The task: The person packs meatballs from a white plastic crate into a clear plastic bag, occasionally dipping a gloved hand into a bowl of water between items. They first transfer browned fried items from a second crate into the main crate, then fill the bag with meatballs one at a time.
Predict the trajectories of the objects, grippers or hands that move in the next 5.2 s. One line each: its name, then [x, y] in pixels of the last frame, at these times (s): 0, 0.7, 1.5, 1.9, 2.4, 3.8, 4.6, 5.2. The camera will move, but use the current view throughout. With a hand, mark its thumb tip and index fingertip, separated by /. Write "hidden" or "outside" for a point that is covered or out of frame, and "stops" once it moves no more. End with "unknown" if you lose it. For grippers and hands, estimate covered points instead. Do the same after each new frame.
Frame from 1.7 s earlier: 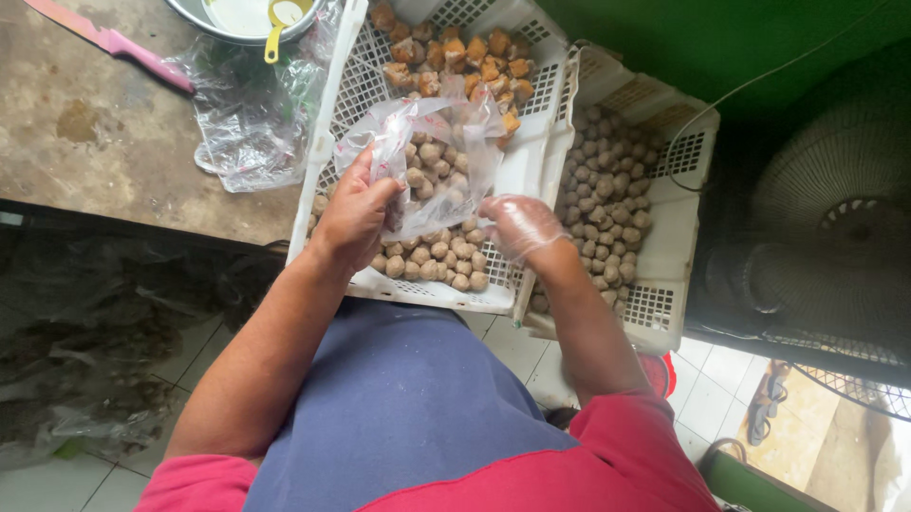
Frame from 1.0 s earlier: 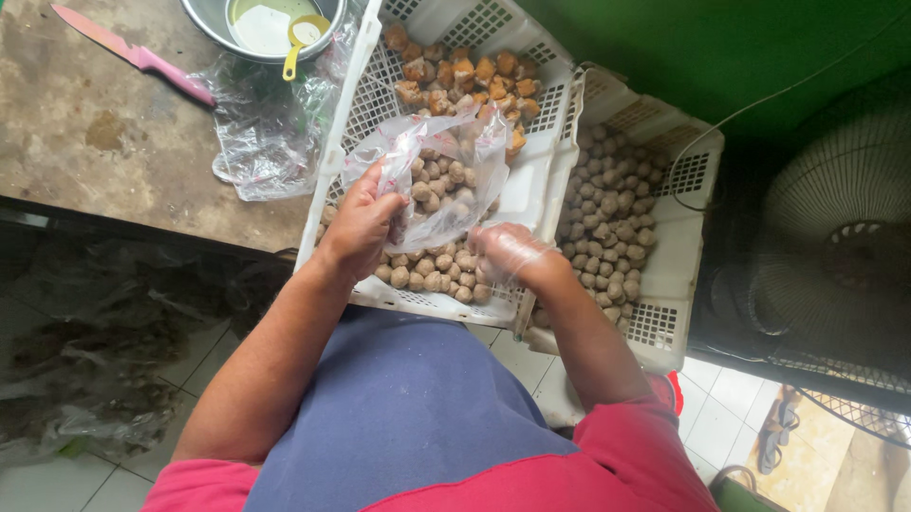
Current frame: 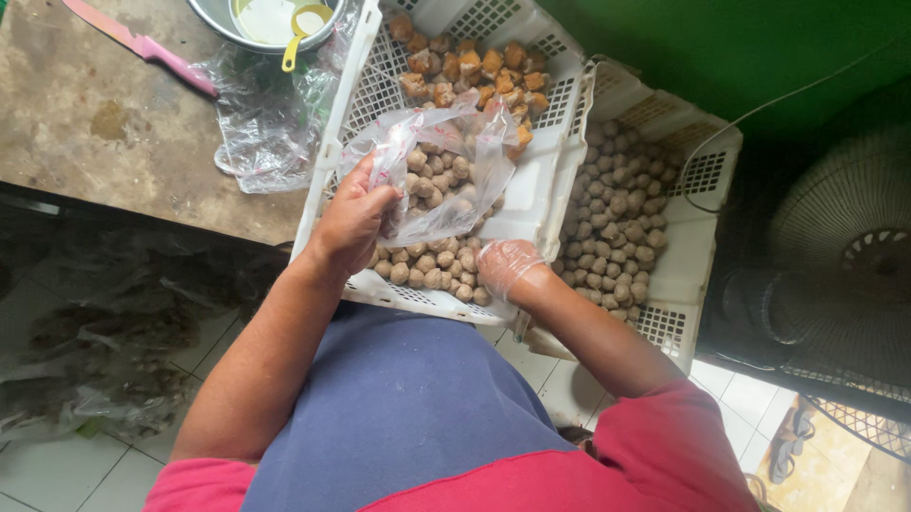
clear plastic bag of meatballs: [434, 171] [432, 174] [435, 177] [438, 173] [435, 169] [453, 97] [465, 148] [463, 144]
left hand: [399, 194]/[407, 149] [404, 197]/[411, 148] [407, 201]/[416, 150] [407, 201]/[415, 150] [405, 196]/[417, 145] [373, 49]/outside [429, 110]/[447, 126] [427, 135]/[432, 138]
right hand: [488, 273]/[486, 265] [438, 258]/[428, 237] [466, 254]/[465, 242] [482, 261]/[482, 258] [436, 236]/[433, 223] [545, 151]/[534, 66] [452, 237]/[456, 231] [440, 225]/[425, 216]

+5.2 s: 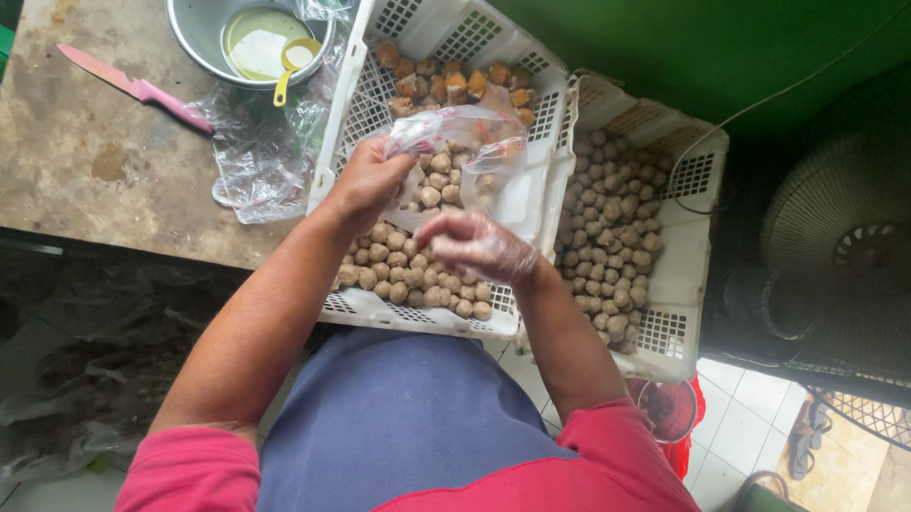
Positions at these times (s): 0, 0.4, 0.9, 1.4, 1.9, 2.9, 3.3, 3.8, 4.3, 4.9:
clear plastic bag of meatballs: [453, 164] [452, 177] [459, 184] [457, 181] [454, 175] [451, 179] [446, 174] [448, 173] [446, 163] [451, 174]
left hand: [417, 157]/[422, 159] [411, 141]/[425, 143] [411, 155]/[426, 166] [408, 153]/[425, 156] [409, 151]/[423, 158] [408, 149]/[430, 146] [408, 148]/[431, 145] [400, 139]/[422, 139] [406, 139]/[429, 138] [404, 143]/[425, 146]
right hand: [435, 244]/[420, 235] [505, 180]/[521, 159] [469, 270]/[471, 267] [460, 272]/[452, 263] [411, 280]/[406, 267] [437, 293]/[435, 289] [433, 217]/[443, 188] [357, 248]/[353, 235] [439, 236]/[432, 217] [430, 288]/[428, 276]

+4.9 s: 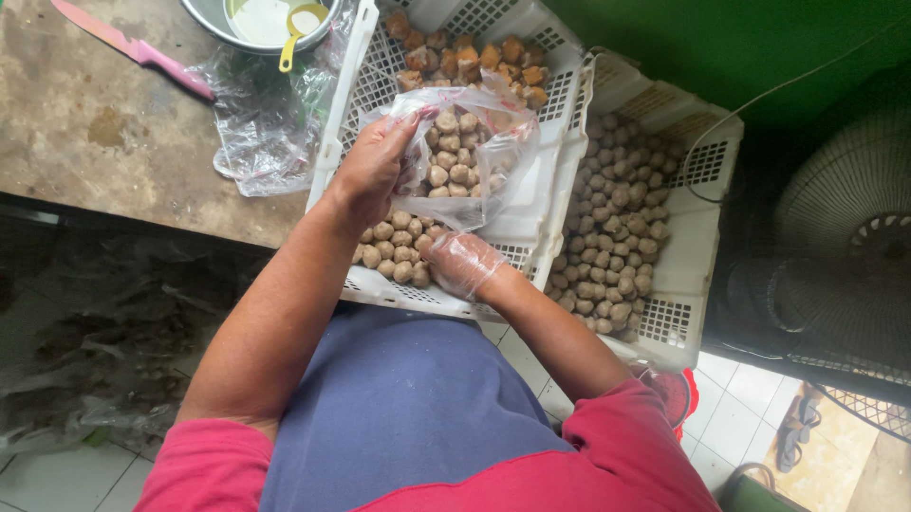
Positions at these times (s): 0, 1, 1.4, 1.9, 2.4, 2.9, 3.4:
right hand: [435, 269]/[432, 257] [473, 238]/[471, 238] [472, 257]/[468, 250] [462, 201]/[463, 184] [454, 275]/[455, 265] [465, 238]/[467, 229] [486, 284]/[476, 269]

